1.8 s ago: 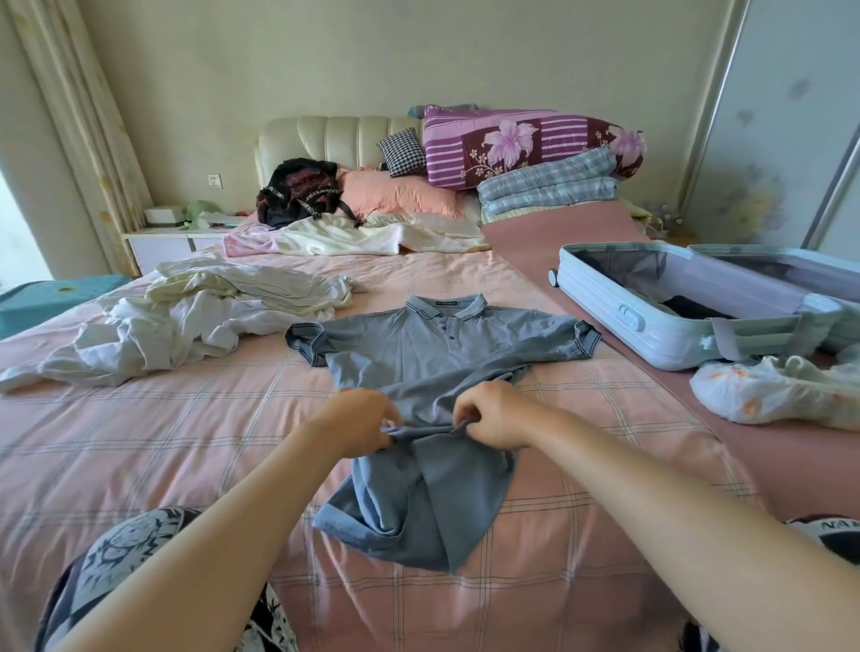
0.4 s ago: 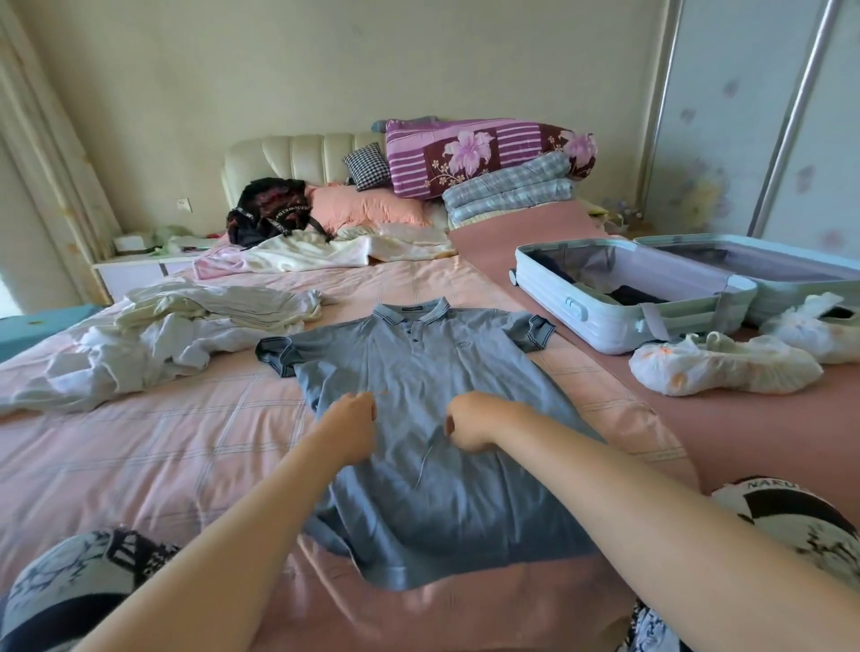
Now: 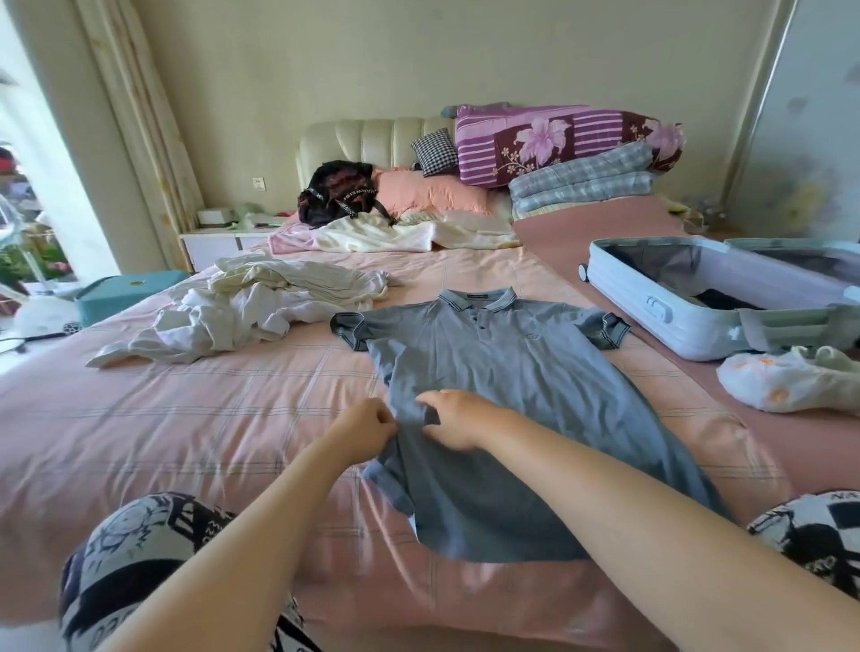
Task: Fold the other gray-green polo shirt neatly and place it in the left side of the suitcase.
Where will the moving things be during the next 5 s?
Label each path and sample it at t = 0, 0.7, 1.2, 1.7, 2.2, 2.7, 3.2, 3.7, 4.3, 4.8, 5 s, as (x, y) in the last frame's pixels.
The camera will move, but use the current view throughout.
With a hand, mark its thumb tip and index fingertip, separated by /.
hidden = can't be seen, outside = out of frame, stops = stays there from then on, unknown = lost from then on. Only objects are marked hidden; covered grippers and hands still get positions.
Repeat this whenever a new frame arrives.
gray-green polo shirt: (494, 397) (496, 401) (515, 394) (495, 376) (505, 364) (476, 370) (472, 369) (467, 371) (465, 373) (479, 379) (485, 381)
left hand: (389, 428)/(387, 437) (406, 410)/(413, 386) (495, 329)/(502, 327) (591, 327)/(592, 310) (541, 297)/(546, 290) (474, 311)/(461, 303) (449, 303)/(454, 301) (446, 317)/(444, 316) (469, 319)/(480, 312) (459, 341)/(467, 340) (497, 346)/(514, 343)
right hand: (422, 428)/(420, 397) (431, 428)/(413, 433) (580, 319)/(571, 322) (634, 335)/(641, 336) (585, 304)/(583, 297) (505, 312)/(490, 310) (509, 310)/(499, 297) (521, 303)/(520, 300) (495, 319)/(494, 305) (507, 356)/(503, 341) (526, 371)/(528, 360)

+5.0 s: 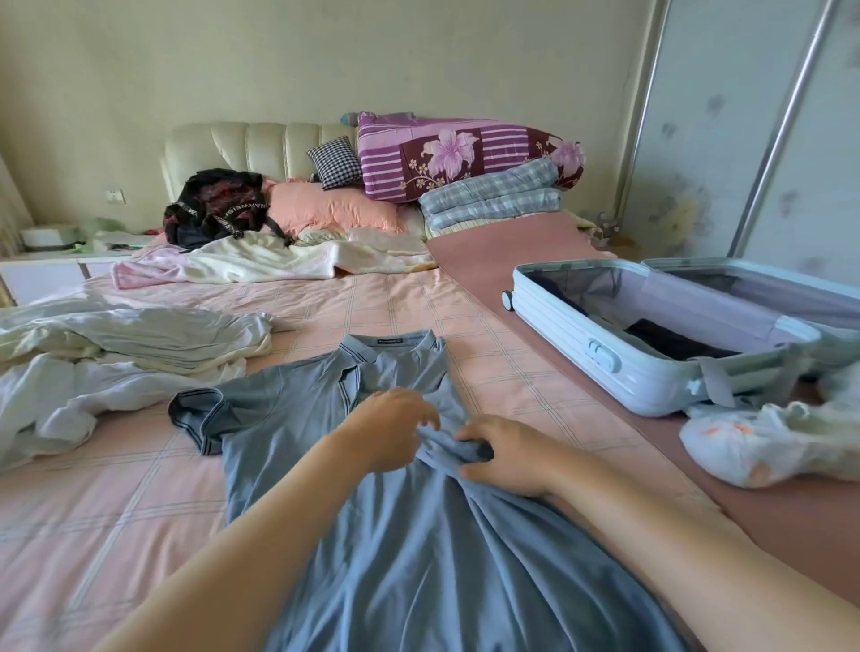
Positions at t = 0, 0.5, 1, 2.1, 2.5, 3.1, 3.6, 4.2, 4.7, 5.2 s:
gray-green polo shirt: (403, 484) (409, 520) (371, 533) (370, 532) (377, 527) (385, 482) (370, 461) (381, 418) (389, 433) (391, 429)
left hand: (415, 433)/(438, 424) (439, 481)/(455, 473) (373, 555)/(411, 552) outside (380, 461)/(383, 455) (362, 379)/(335, 377) (331, 355)/(326, 354) (323, 303)/(325, 302) (380, 338)/(388, 329) (429, 324)/(434, 320)
right hand: (458, 471)/(459, 445) (532, 509)/(542, 515) (486, 547)/(481, 551) (506, 647)/outside (479, 474)/(485, 468) (440, 368)/(429, 369) (425, 336)/(424, 335) (427, 294)/(436, 302) (419, 331)/(426, 312) (442, 336)/(449, 344)

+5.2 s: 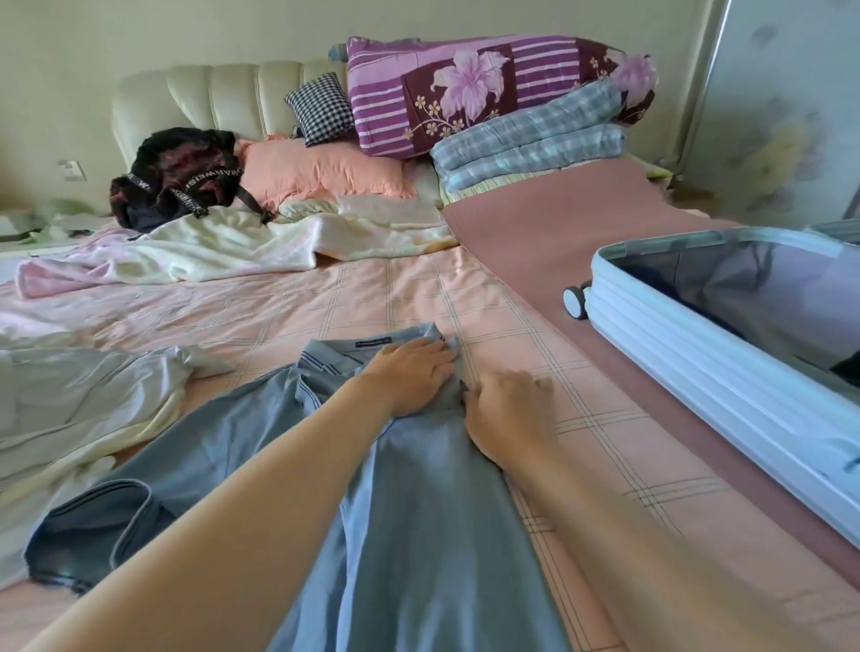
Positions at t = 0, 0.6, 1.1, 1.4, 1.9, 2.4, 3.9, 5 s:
gray-green polo shirt: (396, 504) (384, 547) (384, 547) (384, 547) (384, 547) (373, 554) (438, 504) (440, 498)
left hand: (448, 362)/(456, 349) (421, 422)/(416, 386) outside/(408, 563) outside unknown
right hand: (472, 386)/(484, 396) (447, 425)/(445, 392) (478, 606)/(469, 519) outside/(521, 603) unknown

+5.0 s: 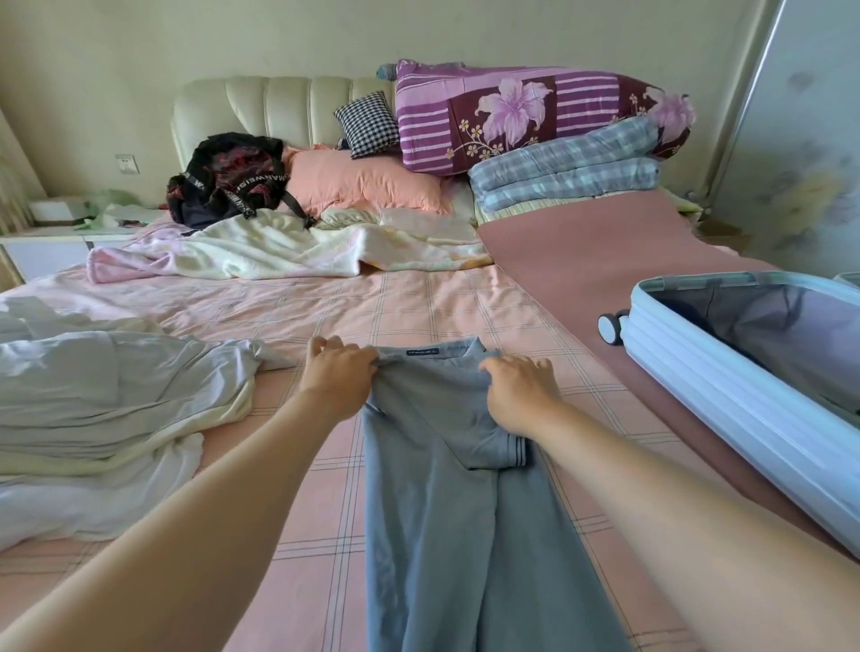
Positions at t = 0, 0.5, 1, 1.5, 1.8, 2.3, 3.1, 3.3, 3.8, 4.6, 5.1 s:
gray-green polo shirt: (464, 504) (458, 515) (472, 556) outside outside outside outside outside outside (475, 568) (459, 522)
left hand: (371, 358)/(374, 359) (408, 405)/(402, 380) (409, 487)/(406, 475) outside unknown
right hand: (498, 380)/(485, 371) (454, 422)/(428, 404) (450, 503)/(444, 440) outside unknown

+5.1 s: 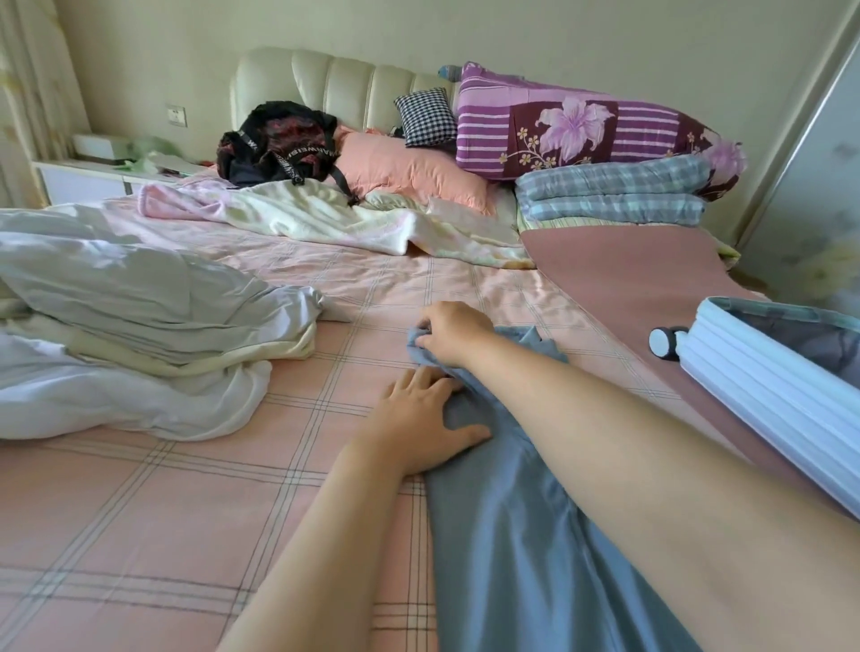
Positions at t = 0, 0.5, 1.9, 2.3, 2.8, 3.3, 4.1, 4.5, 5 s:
gray-green polo shirt: (524, 491) (534, 481) outside outside outside (585, 576) (642, 634) (660, 642) outside
left hand: (488, 426)/(465, 376) (487, 401)/(452, 347) outside unknown
right hand: (417, 332)/(419, 329) (490, 321)/(478, 310) outside/(600, 626) outside outside (753, 612)/(747, 597) outside/(707, 613) outside outside

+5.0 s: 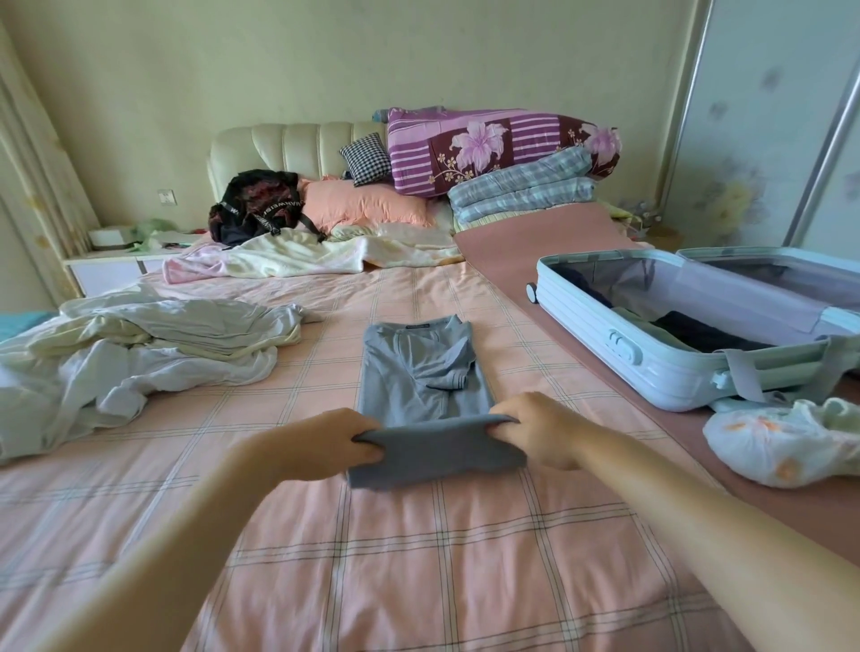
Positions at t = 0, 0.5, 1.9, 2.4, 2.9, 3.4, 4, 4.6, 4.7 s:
left hand: (373, 452)/(362, 461) (379, 392)/(381, 367) (385, 434)/(371, 438) (437, 399)/(439, 385) (426, 465)/(424, 399) (409, 457)/(427, 424) (393, 368)/(380, 356) (427, 400)/(415, 381) (423, 413)/(408, 382)
right hand: (493, 427)/(504, 444) (485, 379)/(490, 386) (493, 417)/(514, 413) (476, 378)/(475, 376) (466, 461)/(444, 396) (476, 443)/(465, 425) (484, 366)/(489, 379) (442, 400)/(444, 376) (441, 413)/(444, 375)

